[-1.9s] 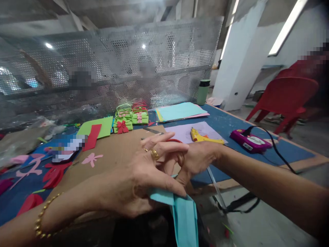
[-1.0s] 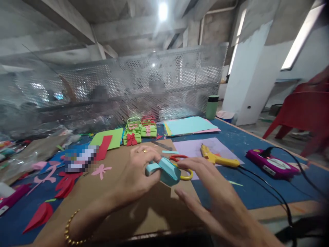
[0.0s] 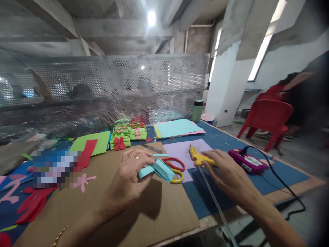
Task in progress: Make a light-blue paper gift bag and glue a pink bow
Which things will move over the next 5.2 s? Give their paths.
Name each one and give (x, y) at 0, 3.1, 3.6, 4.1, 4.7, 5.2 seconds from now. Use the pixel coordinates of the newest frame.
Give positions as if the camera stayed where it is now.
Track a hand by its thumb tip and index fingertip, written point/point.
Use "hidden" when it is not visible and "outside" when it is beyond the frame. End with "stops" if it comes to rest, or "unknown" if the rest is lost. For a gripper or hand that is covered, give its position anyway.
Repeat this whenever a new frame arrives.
light-blue paper gift bag: (160, 169) (151, 170) (148, 166) (153, 170) stops
yellow hot glue gun: (200, 158) hidden (204, 161) (203, 168) stops
left hand: (152, 169)/(158, 168) (143, 171)/(149, 170) (138, 169)/(145, 169) (145, 172)/(149, 172) (144, 174)/(149, 175) (143, 176)/(150, 177)

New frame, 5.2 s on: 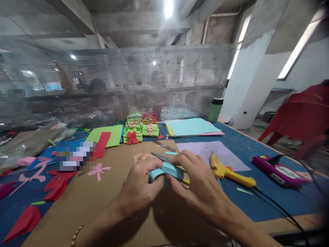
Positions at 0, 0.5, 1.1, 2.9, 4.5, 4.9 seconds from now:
light-blue paper gift bag: (169, 171) (168, 169) (168, 170) (163, 181) (137, 179) (151, 162)
left hand: (160, 175)/(167, 176) (160, 172)/(166, 173) (166, 171)/(170, 173) (158, 178)/(163, 162) unknown
right hand: (173, 173)/(172, 172) (174, 172)/(170, 171) (174, 175)/(171, 174) (168, 194)/(159, 183) (148, 183)/(145, 189) (164, 153)/(155, 148)

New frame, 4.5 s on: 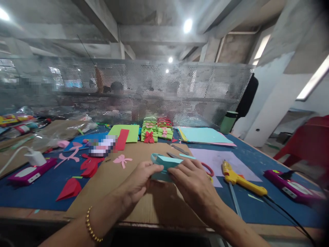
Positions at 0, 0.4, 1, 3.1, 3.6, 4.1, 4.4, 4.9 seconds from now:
light-blue paper gift bag: (165, 169) (177, 157) (171, 155) (169, 152) (168, 154) (168, 156) stops
right hand: (175, 173)/(171, 178) (188, 152)/(179, 147) (178, 153)/(169, 149) unknown

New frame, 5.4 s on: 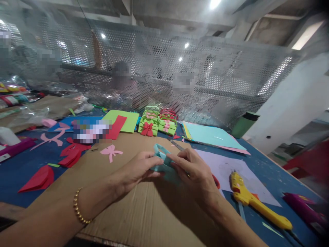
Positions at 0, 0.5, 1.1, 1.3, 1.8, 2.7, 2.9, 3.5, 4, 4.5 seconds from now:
light-blue paper gift bag: (166, 163) (167, 164) (167, 163) (168, 163) (166, 161) (165, 161) (165, 160) (165, 163) (165, 163) (160, 168)
left hand: (167, 161)/(168, 161) (167, 157)/(169, 158) (164, 154)/(166, 158) (163, 154)/(166, 158) (162, 154)/(165, 156) (162, 152)/(164, 155) (162, 152)/(163, 155) (163, 155)/(164, 156) (162, 152)/(164, 157) (161, 151)/(161, 159)
right hand: (178, 162)/(166, 158) (178, 163)/(166, 156) (181, 159)/(170, 156) (182, 159)/(175, 160) (180, 159)/(174, 158) (183, 164)/(170, 156) (180, 167)/(168, 159) (179, 163)/(170, 159) (178, 166)/(170, 164) (174, 170)/(166, 165)

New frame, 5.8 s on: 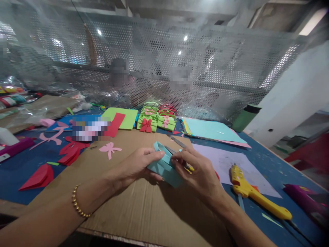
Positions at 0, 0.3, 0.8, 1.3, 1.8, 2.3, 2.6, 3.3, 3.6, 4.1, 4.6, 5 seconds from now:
light-blue paper gift bag: (166, 167) (166, 167) (164, 160) (161, 158) (161, 158) (162, 158) (167, 148) (178, 177) (180, 182) (178, 177) stops
left hand: (168, 152)/(167, 163) (163, 145)/(168, 158) (161, 145)/(162, 153) (159, 143)/(162, 149) (158, 142)/(161, 149) (158, 142)/(160, 149) (158, 139)/(163, 140) (171, 164)/(174, 169) (172, 170)/(172, 177) (172, 168)/(172, 174) (175, 179)/(180, 175) (174, 174)/(176, 172)
right hand: (177, 160)/(172, 163) (175, 159)/(171, 164) (182, 158)/(173, 155) (178, 160)/(172, 154) (180, 160)/(172, 152) (180, 161)/(172, 154) (186, 146)/(179, 147) (183, 154)/(177, 162) (183, 152)/(184, 163) (188, 150)/(193, 165) (186, 158)/(186, 170) (183, 161)/(186, 169)

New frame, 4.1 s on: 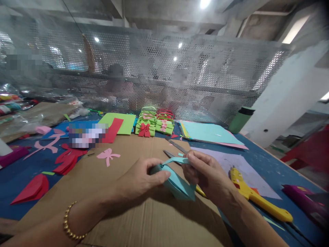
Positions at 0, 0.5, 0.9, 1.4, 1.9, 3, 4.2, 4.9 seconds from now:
light-blue paper gift bag: (177, 183) (177, 185) (176, 183) (171, 178) (171, 178) (164, 156) (159, 158) (169, 171)
left hand: (171, 174)/(172, 180) (175, 186)/(180, 181) (173, 180)/(175, 177) (174, 178)/(175, 174) (170, 183)/(174, 172) (162, 153)/(158, 153) (153, 147)/(157, 146) (161, 153)/(161, 158)
right hand: (187, 155)/(192, 170) (185, 164)/(186, 176) (182, 167)/(185, 174) (173, 177)/(175, 173) (173, 175)/(176, 170) (189, 153)/(183, 155) (192, 157)/(183, 161) (189, 166)/(184, 176)

